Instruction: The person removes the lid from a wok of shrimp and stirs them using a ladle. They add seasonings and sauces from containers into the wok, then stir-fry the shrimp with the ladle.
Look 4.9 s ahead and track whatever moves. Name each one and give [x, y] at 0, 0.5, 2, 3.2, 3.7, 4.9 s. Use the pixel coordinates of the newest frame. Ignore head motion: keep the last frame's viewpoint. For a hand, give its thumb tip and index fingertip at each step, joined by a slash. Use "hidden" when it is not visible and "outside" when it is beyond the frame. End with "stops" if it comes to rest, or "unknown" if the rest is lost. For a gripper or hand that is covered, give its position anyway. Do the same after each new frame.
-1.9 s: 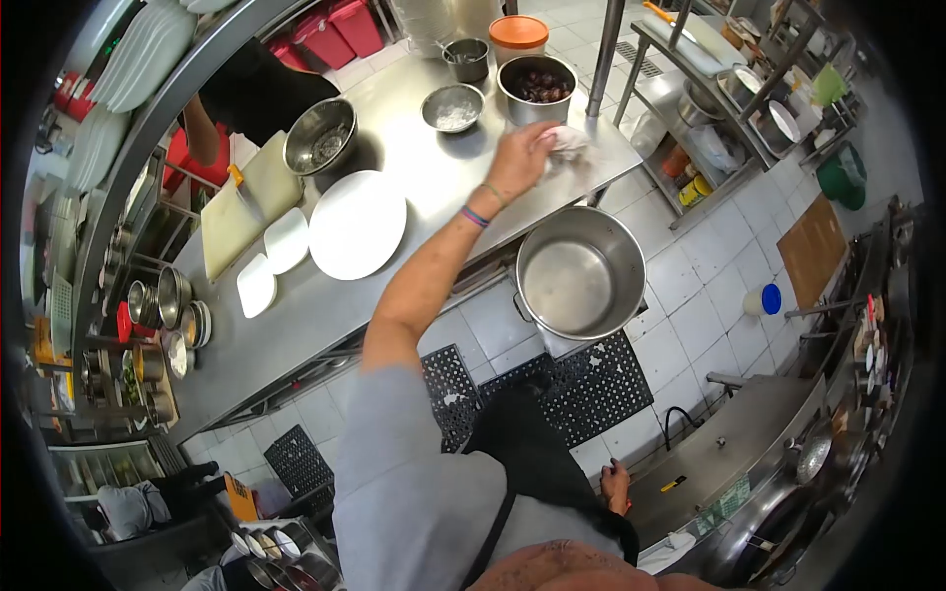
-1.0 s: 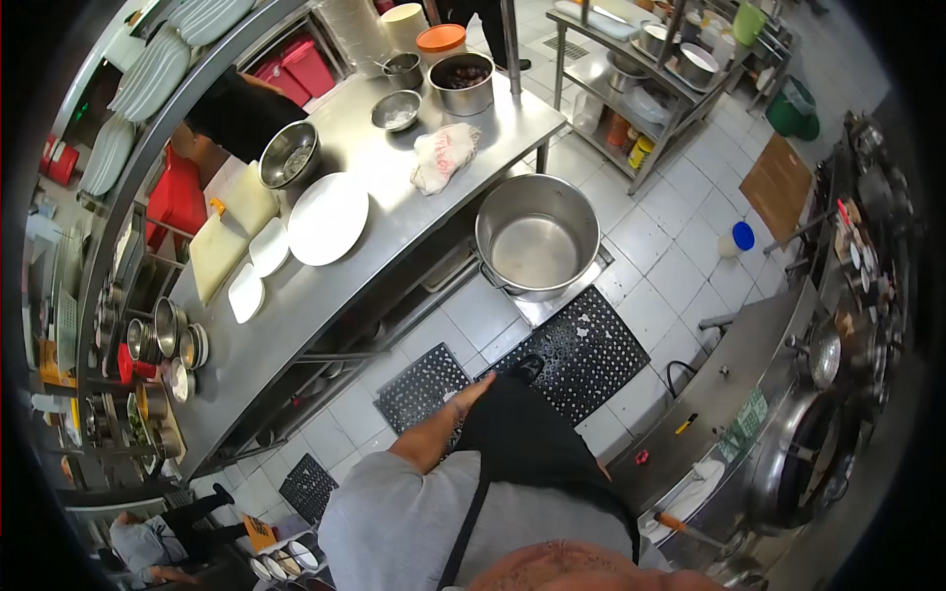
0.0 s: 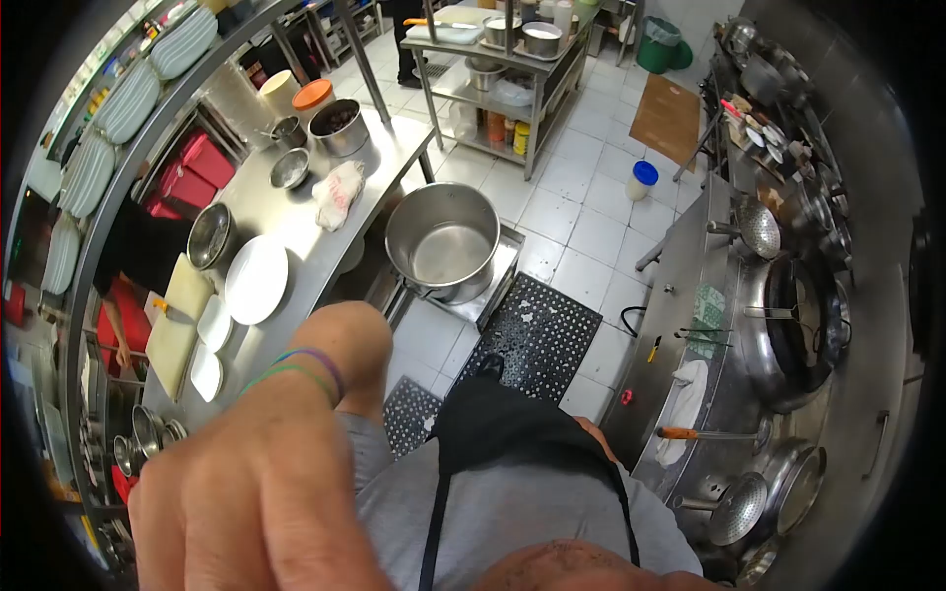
right hand: [565, 426]/[564, 431] [559, 418]/[561, 420] [561, 417]/[560, 422] [573, 412]/[576, 415] [549, 385]/[556, 383] [559, 427]/[560, 427]

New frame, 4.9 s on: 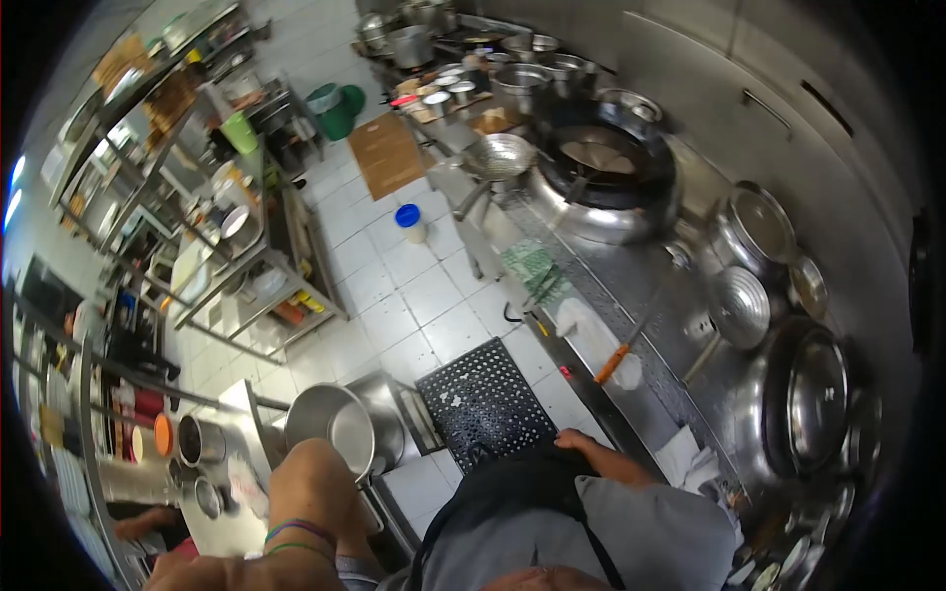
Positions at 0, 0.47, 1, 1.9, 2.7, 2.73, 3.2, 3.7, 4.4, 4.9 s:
fine mesh skimmer with metal handle: [599, 155] [599, 155] [599, 155] [600, 156] [601, 139] [598, 138] [576, 121] [656, 143] [588, 154] [664, 128]

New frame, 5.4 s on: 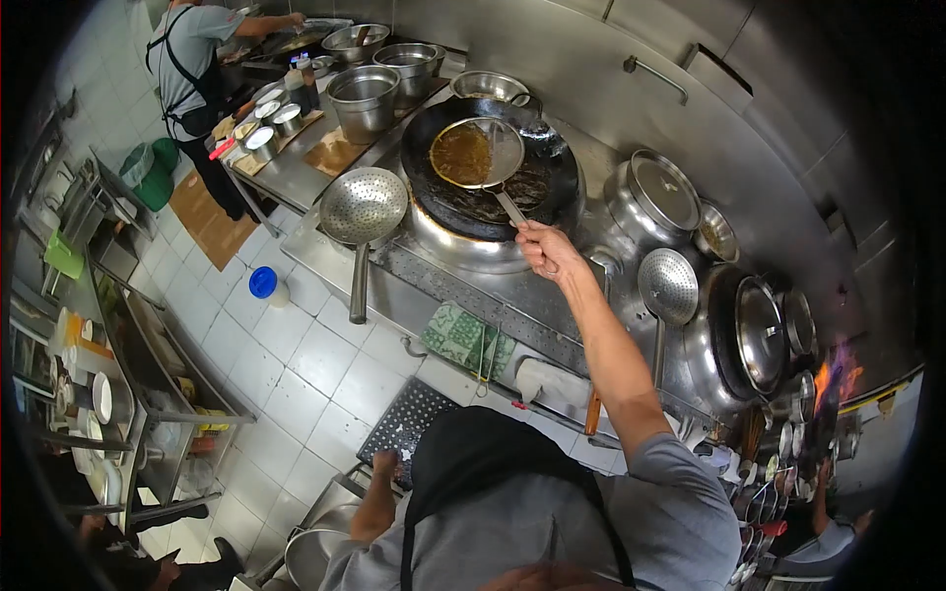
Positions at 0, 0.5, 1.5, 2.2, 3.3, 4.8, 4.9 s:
fine mesh skimmer with metal handle: [476, 152] [510, 119] [474, 136] [535, 159] [559, 118] [752, 154] [766, 170]
left hand: [398, 451]/[400, 456] [399, 446]/[400, 447] [401, 456]/[397, 455] [394, 450]/[389, 452] [400, 440]/[400, 442] [436, 481]/[429, 483] [441, 481]/[435, 484]
right hand: [524, 231]/[518, 225] [551, 222]/[547, 212] [512, 207]/[505, 202] [589, 243]/[586, 240] [583, 226]/[581, 217] [730, 224]/[732, 215] [741, 242]/[744, 234]

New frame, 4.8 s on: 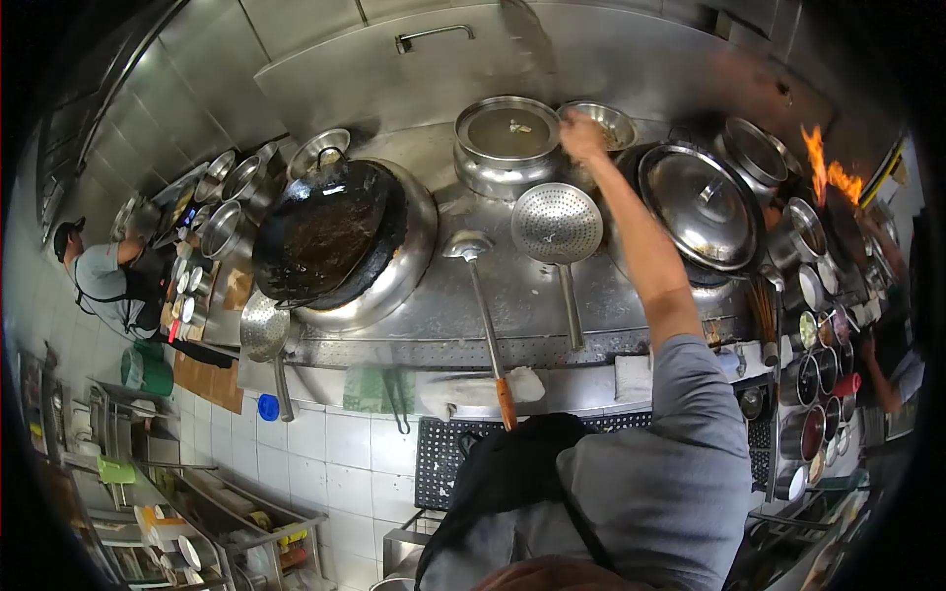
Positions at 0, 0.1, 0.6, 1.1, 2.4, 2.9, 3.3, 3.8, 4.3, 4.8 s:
fine mesh skimmer with metal handle: [528, 35] [565, 36] [528, 60] [340, 139] [476, 235] [465, 246] [464, 244] hidden hidden hidden
left hand: [441, 509]/[439, 512] [445, 508]/[444, 512] [467, 508]/[470, 512] [469, 520]/[476, 520] [459, 509]/[470, 511] [453, 507]/[463, 508] [454, 508]/[468, 509] [453, 508]/[464, 509] [447, 507]/[453, 510] [436, 517]/[440, 521]
right hand: [557, 125]/[559, 112] [592, 130]/[595, 117] [568, 162]/[568, 145] [441, 233]/[439, 211] [531, 327]/[538, 312] [518, 350]/[533, 342] [515, 344]/[528, 334] [509, 351]/[519, 338] [488, 358]/[495, 344] [471, 361]/[476, 346]

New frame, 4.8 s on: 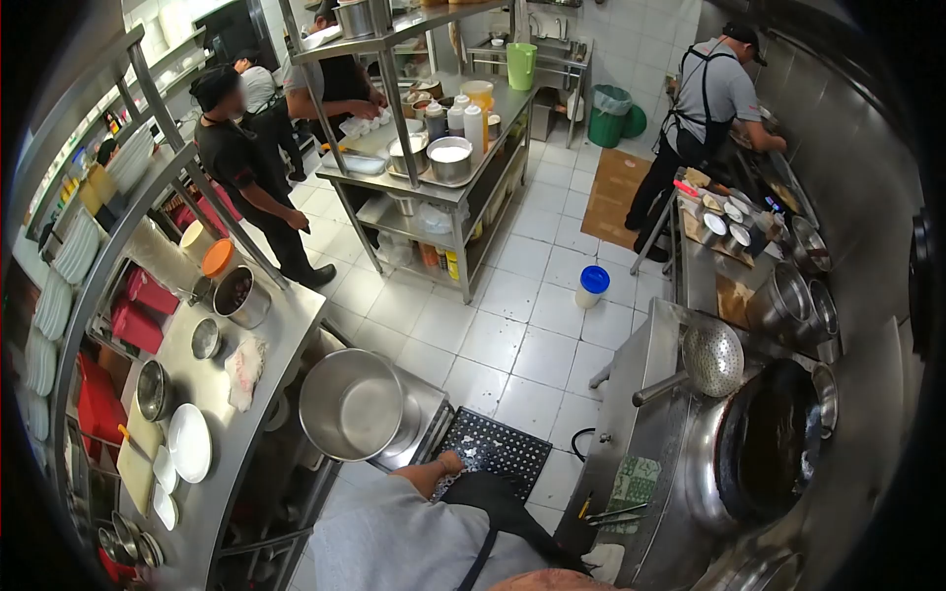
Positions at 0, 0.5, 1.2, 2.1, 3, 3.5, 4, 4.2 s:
fine mesh skimmer with metal handle: hidden hidden hidden [708, 583] outside stops
left hand: [462, 470]/[455, 469] [468, 446]/[463, 453] [468, 453]/[463, 459] [499, 467]/[500, 465] [474, 534]/[480, 533] [468, 579]/[473, 576] outside outside
right hand: [620, 574]/[629, 577] [625, 569]/[637, 570] outside outside outside [346, 583]/[345, 581] [376, 558]/[373, 553] [375, 566]/[372, 562]

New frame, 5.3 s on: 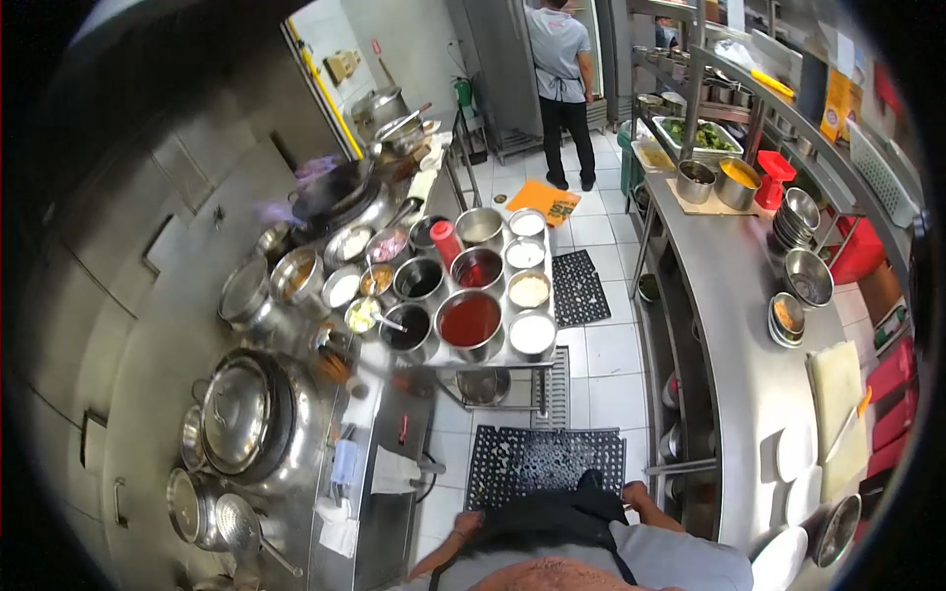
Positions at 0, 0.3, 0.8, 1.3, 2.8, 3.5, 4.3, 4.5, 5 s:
left hand: [482, 524]/[477, 522] [520, 495]/[520, 501] [537, 476]/[530, 481] [648, 373]/[651, 376] [496, 56]/[494, 60] [531, 71]/[530, 77] [643, 60]/[638, 66] [707, 95]/[701, 95] [745, 74]/[750, 76]
right hand: [619, 491]/[618, 493] [640, 481]/[638, 481] [638, 474]/[637, 478] [653, 375]/[649, 374] [589, 187]/[589, 189] [564, 197]/[566, 199] [566, 250]/[567, 250] [568, 287]/[567, 287] [594, 361]/[592, 367]

